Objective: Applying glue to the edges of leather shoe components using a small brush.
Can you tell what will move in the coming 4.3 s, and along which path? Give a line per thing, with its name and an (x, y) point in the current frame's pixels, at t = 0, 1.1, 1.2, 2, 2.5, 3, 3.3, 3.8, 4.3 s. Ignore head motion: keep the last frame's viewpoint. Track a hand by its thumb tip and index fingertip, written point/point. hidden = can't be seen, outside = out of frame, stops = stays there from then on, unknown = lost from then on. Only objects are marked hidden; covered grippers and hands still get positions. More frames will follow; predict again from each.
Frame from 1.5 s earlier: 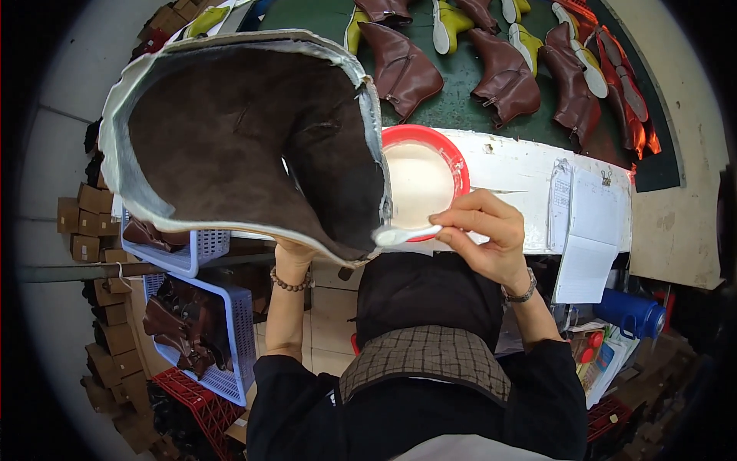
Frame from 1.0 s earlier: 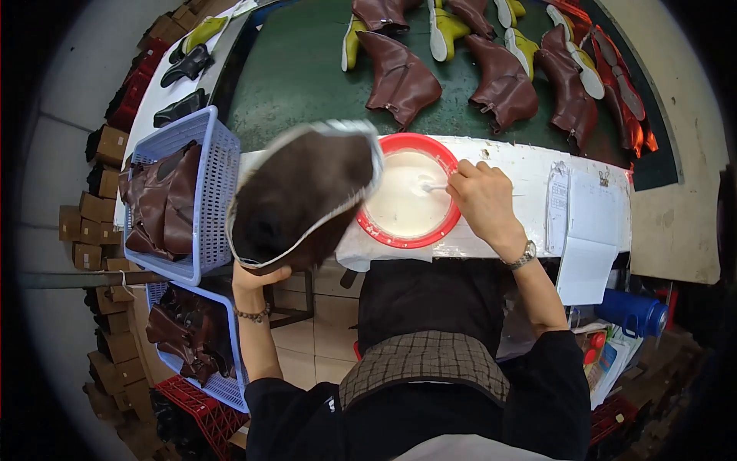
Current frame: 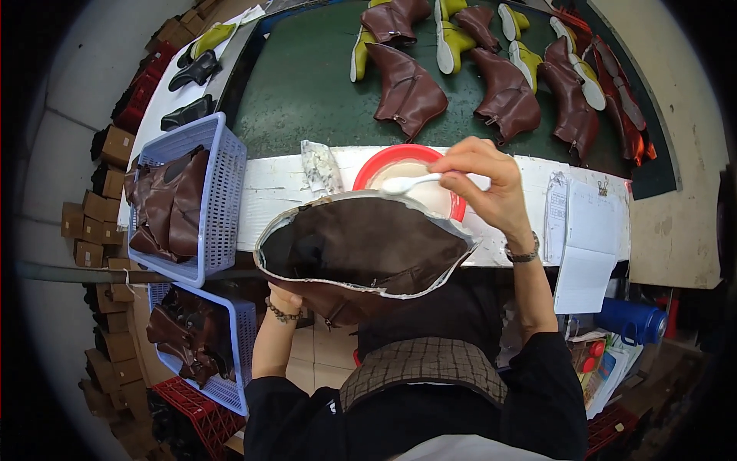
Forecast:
white and purple toothbrush: (424, 179) (501, 151) (496, 150) (508, 148) (498, 147) (492, 151) (489, 147) (508, 155) hidden
brown leather boot upper: (359, 254) (317, 104) (319, 83) (335, 35) stops
brown leather boot upper: hidden hidden hidden hidden (174, 321) (124, 331) (281, 208) (307, 219) (307, 219)
left hand: (316, 315)/(318, 228) (310, 141)/(299, 119) (311, 117)/(302, 98) (329, 84)/(324, 67) (173, 312)/(164, 324) (142, 335)/(129, 350) (267, 263)/(268, 238) (318, 114)/(318, 94) (329, 109)/(344, 92)
right hand: (442, 185)/(437, 174) (498, 166)/(492, 170) (498, 168)/(492, 171) (505, 167)/(501, 168) (495, 167)/(492, 166) (494, 171)/(491, 170) (495, 167)/(488, 162) (496, 170)/(489, 173) unknown

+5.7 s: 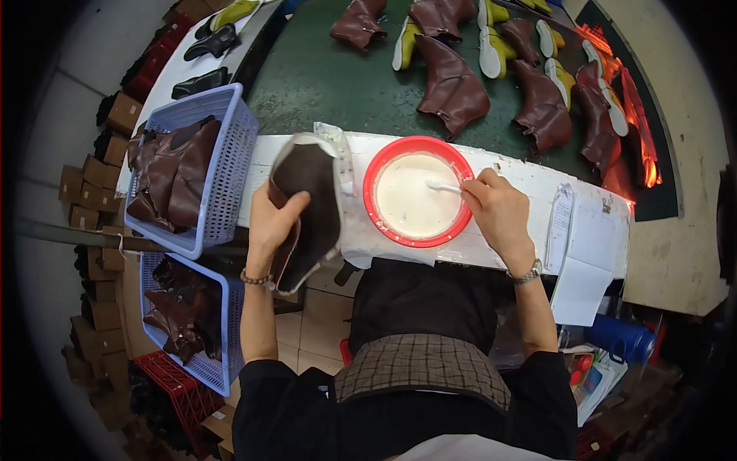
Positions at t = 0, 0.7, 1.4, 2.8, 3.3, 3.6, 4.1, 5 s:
white and purple toothbrush: (454, 189) (442, 194) (320, 227) (458, 149) (445, 199) (433, 224) (443, 179) (413, 170)
brown leather boot upper: (306, 213) (346, 222) (319, 156) (391, 191) (345, 132) (282, 119) hidden hidden
left hand: (306, 197)/(302, 175) (357, 195)/(356, 194) (306, 118)/(285, 102) (367, 266)/(360, 180) (364, 212)/(301, 148) (345, 189)/(289, 166) unknown
right hand: (464, 195)/(467, 189) (455, 201)/(454, 187) (335, 241)/(334, 207) (473, 163)/(476, 149) (459, 207)/(460, 189) (449, 232)/(449, 215) (461, 185)/(463, 180) (434, 175)/(432, 163)

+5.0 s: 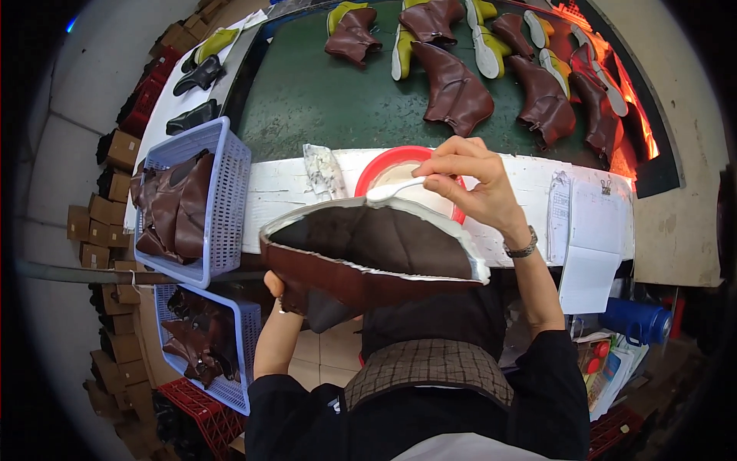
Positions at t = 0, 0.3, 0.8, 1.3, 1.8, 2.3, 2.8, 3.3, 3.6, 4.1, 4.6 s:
white and purple toothbrush: (405, 184) (386, 193) (472, 142) (495, 142) (492, 145) (493, 146) (452, 175) (447, 191) (460, 184) (406, 189) (394, 196)
brown leather boot upper: hidden hidden hidden (325, 79) (338, 98) stops
brown leather boot upper: (190, 207) (190, 207) (190, 207) (190, 207) (184, 207) (112, 205) (274, 178) (295, 208) (298, 209) (329, 235) (343, 227)
right hand: (427, 187)/(423, 176) (412, 188)/(406, 175) (481, 158)/(476, 153) (496, 162)/(493, 159) (497, 165)/(495, 162) (494, 164)/(492, 161) (467, 179)/(464, 174) (462, 197)/(463, 189) (467, 198)/(467, 188) (425, 195)/(424, 182) (369, 223)/(374, 218)

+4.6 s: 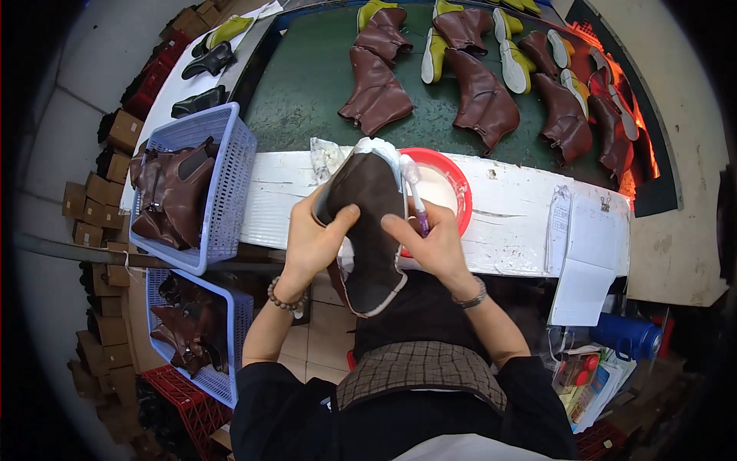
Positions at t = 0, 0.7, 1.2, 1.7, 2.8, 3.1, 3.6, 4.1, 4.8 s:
white and purple toothbrush: (417, 198) (419, 207) (458, 158) (450, 162) (454, 192) (430, 210) (433, 203) (439, 186) (393, 185)
brown leather boot upper: (365, 225) (355, 241) (373, 213) (343, 196) (368, 170) (329, 140) (317, 148) (314, 231) (355, 250)
left hand: (350, 206)/(347, 182) (339, 185)/(343, 189) (341, 311)/(341, 203) (351, 257)/(302, 205) (358, 238)/(316, 191) (351, 217)/(280, 186) (310, 208)/(273, 173) (265, 280)/(265, 230) (306, 235)/(300, 200)
right hand: (390, 224)/(395, 219) (386, 233)/(391, 244) (407, 185)/(398, 186) (455, 178)/(464, 170) (464, 196)/(467, 186) (447, 213)/(451, 200) (448, 212)/(451, 206) (451, 193)/(453, 183) (415, 185)/(413, 174)

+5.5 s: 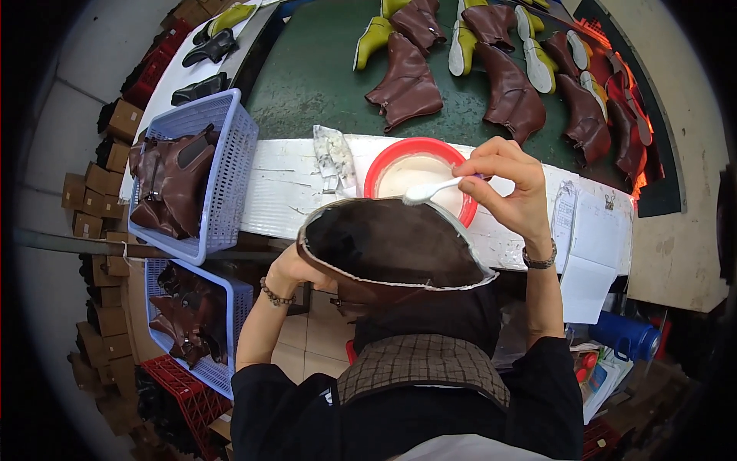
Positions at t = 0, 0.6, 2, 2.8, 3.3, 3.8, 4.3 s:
white and purple toothbrush: (444, 184) (392, 199) (490, 156) (467, 166) (528, 163) (520, 163) (519, 164)
brown leather boot upper: (389, 254) (408, 276) (332, 166) (275, 172) (254, 154) (275, 149) (277, 175)
left hand: (333, 269)/(349, 213) (342, 295)/(378, 276) (316, 231)/(334, 196) (261, 205)/(294, 185) (255, 228)/(257, 233) (264, 253)/(268, 268) (288, 220)/(296, 235)
right hand: (461, 187)/(460, 174) (417, 196)/(417, 181) (451, 173)/(434, 157) (407, 176)/(397, 151) (499, 167)/(494, 162) (493, 170)/(489, 166) (491, 172)/(489, 167)

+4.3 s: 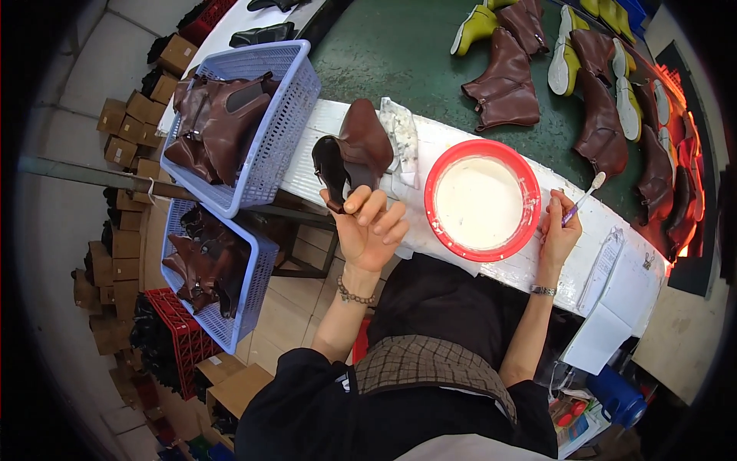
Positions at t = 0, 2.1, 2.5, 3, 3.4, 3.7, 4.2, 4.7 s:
white and purple toothbrush: (583, 199) (595, 203) (584, 193) (580, 189) (581, 198) (578, 197) (576, 195) (568, 196)
brown leather boot upper: (355, 150) (422, 9) stops
brown leather boot upper: hidden (217, 241) (220, 251) (194, 245) (332, 169) (330, 175) stops
left hand: (342, 194)/(348, 214) (392, 64)/(388, 68) (231, 263)/(210, 254) (151, 255)/(141, 228) (349, 225)/(355, 187) (295, 189)/(298, 199) (281, 183)/(305, 174) (314, 169)/(327, 180)

